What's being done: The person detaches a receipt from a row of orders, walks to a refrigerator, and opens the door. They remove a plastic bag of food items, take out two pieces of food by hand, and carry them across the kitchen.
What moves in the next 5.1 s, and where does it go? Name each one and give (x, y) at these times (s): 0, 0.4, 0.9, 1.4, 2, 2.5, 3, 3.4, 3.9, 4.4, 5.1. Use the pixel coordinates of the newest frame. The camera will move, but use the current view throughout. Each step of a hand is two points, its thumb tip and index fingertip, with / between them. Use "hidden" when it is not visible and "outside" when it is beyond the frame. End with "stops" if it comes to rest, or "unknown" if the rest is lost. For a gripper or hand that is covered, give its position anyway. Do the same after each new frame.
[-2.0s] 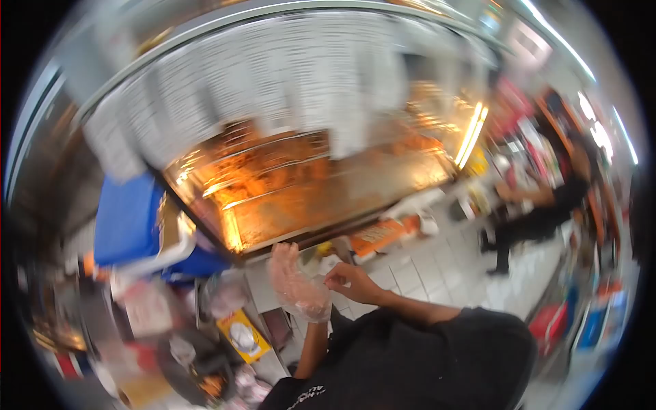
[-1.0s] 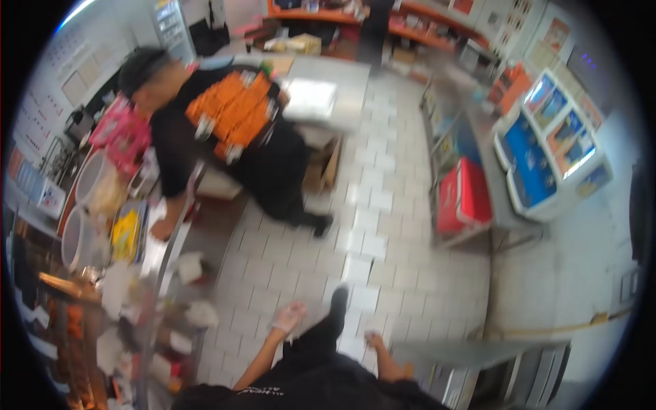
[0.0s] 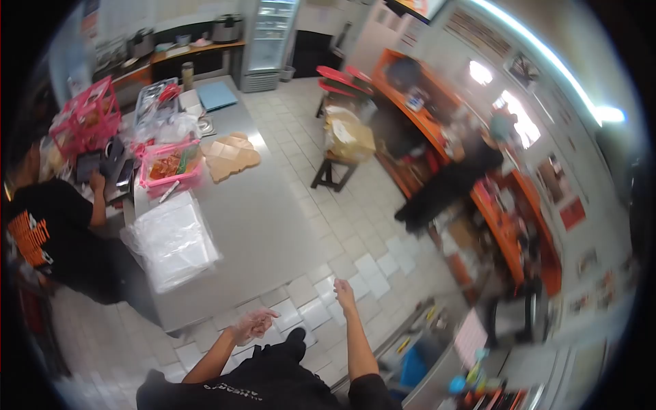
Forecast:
left hand: (262, 309)/(274, 314) (271, 224)/(290, 218) (301, 211)/(307, 207) (273, 93)/(274, 102) (213, 73)/(219, 73) (177, 73)/(177, 76) (111, 109)/(116, 114) (64, 147)/(68, 153) (30, 168)/(32, 173) unknown
right hand: (333, 280)/(333, 279) (313, 251)/(309, 251) (329, 190)/(328, 193) (285, 127)/(285, 130) (253, 86)/(255, 90) (208, 69)/(209, 72) (150, 98)/(152, 100) (96, 121)/(98, 123) (52, 146)/(54, 147) unknown

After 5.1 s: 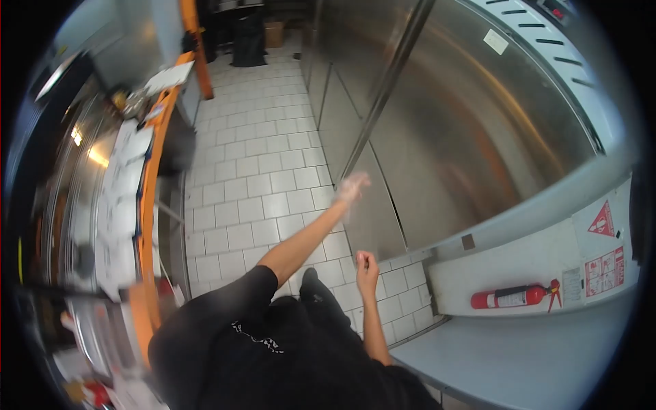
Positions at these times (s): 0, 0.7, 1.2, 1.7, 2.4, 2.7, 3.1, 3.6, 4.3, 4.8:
steel fridge door with paper chart inside: (359, 61) (324, 13) (303, 12) stops
steel fridge door with small white sticker: (472, 133) (461, 123) (423, 151) (405, 181) (462, 138) stops
crumpled clear bag of yellow food pieces: hidden (374, 61) (374, 61) (374, 61) (373, 61) (372, 62) (374, 62) (367, 69) (365, 72) (361, 73)
left hand: (365, 173)/(367, 175) (290, 68)/(296, 67) (244, 21)/(240, 20) (272, 40)/(273, 44) (368, 71)/(376, 69) (367, 68)/(372, 64) (368, 67)/(371, 64) (361, 77)/(365, 76) (370, 58)/(373, 61) (363, 76)/(372, 79)
right hand: (361, 254)/(359, 255) (387, 71)/(398, 80) (337, 89)/(340, 99) (342, 104)/(347, 115) (355, 93)/(357, 96) (363, 72)/(363, 78) (367, 72)/(365, 77) (362, 76)/(366, 83) (357, 86)/(365, 95) (351, 91)/(358, 99)

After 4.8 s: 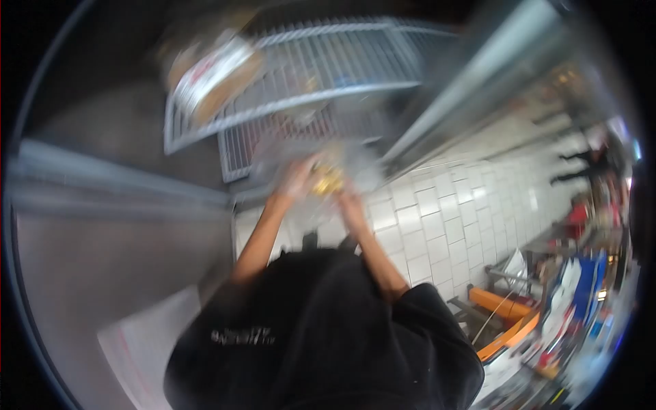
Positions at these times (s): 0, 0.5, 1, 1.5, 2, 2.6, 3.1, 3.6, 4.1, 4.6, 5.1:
crumpled clear bag of yellow food pieces: (326, 179) (340, 185) (336, 172) (354, 167) (357, 165) (355, 161) (338, 154) (337, 161) (293, 144) (281, 141) (252, 152)
handful of yellow food pieces: hidden hidden hidden hidden hidden hidden hidden (286, 150) (284, 207) hidden hidden
left hand: (321, 173)/(320, 155) (341, 173)/(342, 167) (317, 152)/(317, 144) (337, 156)/(335, 143) (348, 156)/(345, 145) (360, 144)/(354, 134) (338, 145)/(337, 130) (295, 131)/(297, 127) (291, 206)/(295, 196) (276, 167)/(275, 160) (274, 160)/(276, 159)
right hand: (336, 195)/(340, 182) (354, 196)/(358, 183) (355, 188)/(357, 174) (362, 185)/(365, 173) (374, 181)/(377, 167) (367, 180)/(373, 165) (356, 181)/(362, 167) (349, 174)/(351, 161) (310, 146)/(308, 142) (285, 157)/(287, 149) (271, 149)/(277, 130)

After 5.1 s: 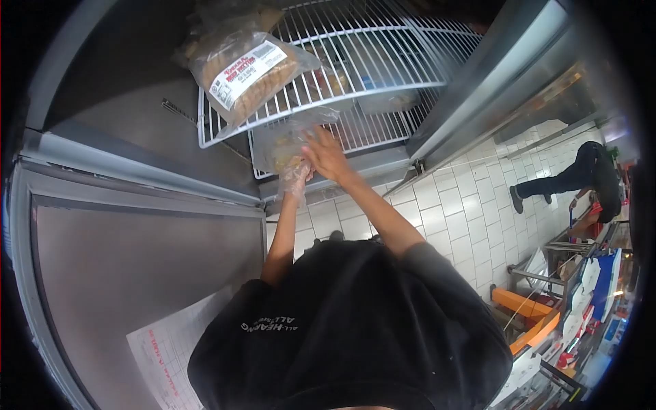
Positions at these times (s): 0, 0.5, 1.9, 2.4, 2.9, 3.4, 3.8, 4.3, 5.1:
nearly empty clear plastic bag: hidden hidden (347, 132) (362, 154) (374, 128) (384, 87) (392, 92) (397, 98) (397, 98)
handful of yellow food pieces: hidden hidden (312, 150) (310, 168) (308, 188) (331, 153) hidden hidden hidden
left hand: (308, 159)/(309, 158) (284, 155)/(283, 155) (327, 147)/(323, 146) (340, 142)/(331, 137) (307, 169)/(314, 170) (349, 157)/(345, 154) (341, 86)/(337, 83) (343, 74)/(336, 70) (290, 78)/(281, 72)
right hand: (306, 148)/(310, 129) (313, 131)/(321, 121) (372, 117)/(373, 111) (385, 163)/(380, 158) (394, 147)/(388, 143) (388, 88)/(388, 87) (405, 88)/(403, 92) (364, 120)/(370, 113) (331, 73)/(334, 65)

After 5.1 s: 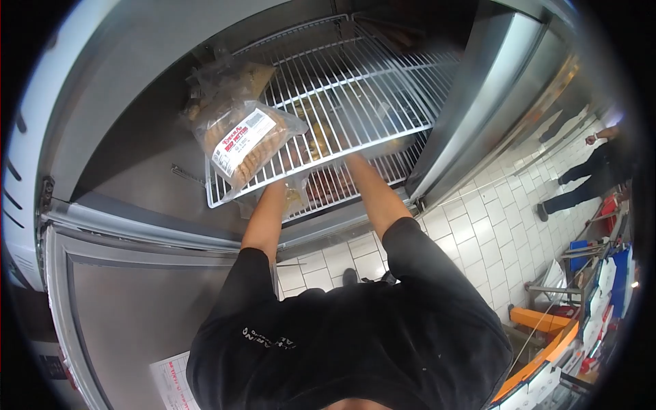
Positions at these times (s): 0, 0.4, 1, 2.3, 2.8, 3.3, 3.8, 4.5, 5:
clear bag of nuggets with white label: hidden hidden (337, 157) (382, 207) (375, 215) (360, 228) (365, 224) (392, 226) (380, 235)
handful of yellow food pieces: hidden hidden hidden (337, 230) (341, 238) (344, 260) (348, 260) (354, 261) hidden
left hand: (286, 135)/(277, 129) (278, 133)/(267, 128) (343, 165)/(324, 143) (352, 229)/(352, 225) (358, 241)/(345, 239) (346, 257)/(350, 245) (362, 254)/(360, 241) (344, 236)/(357, 246) (361, 262)/(366, 249)
right hand: (325, 124)/(328, 115) (358, 127)/(357, 118) (349, 134)/(341, 134) (408, 201)/(383, 195) (406, 203)/(387, 200) (386, 214)/(372, 213) (380, 223)/(365, 224) (412, 222)/(396, 220) (401, 231)/(388, 223)

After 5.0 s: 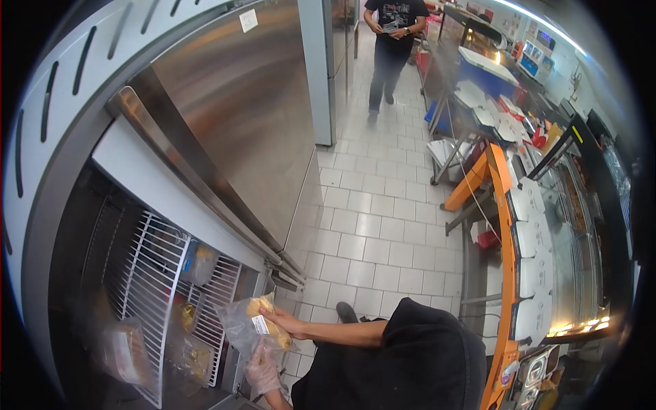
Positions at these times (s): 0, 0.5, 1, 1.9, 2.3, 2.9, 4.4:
clear bag of nuggets with white label: (256, 324) (250, 321) (256, 305) (239, 316) (244, 321) (249, 320) (248, 330)
handful of yellow food pieces: hidden hidden hidden (241, 341) (247, 344) (253, 379) (269, 363)
left hand: (269, 351)/(261, 341) (268, 339)/(252, 335) (257, 318)/(247, 312) (251, 333)/(242, 330) (254, 338)/(249, 337) (242, 380)/(242, 377) (258, 356)/(252, 356)
right hand: (262, 308)/(255, 310) (258, 309)/(253, 304) (260, 294)/(253, 295) (249, 292)/(244, 293) (251, 297)/(243, 304) (249, 306)/(244, 316) (242, 305)/(241, 307)

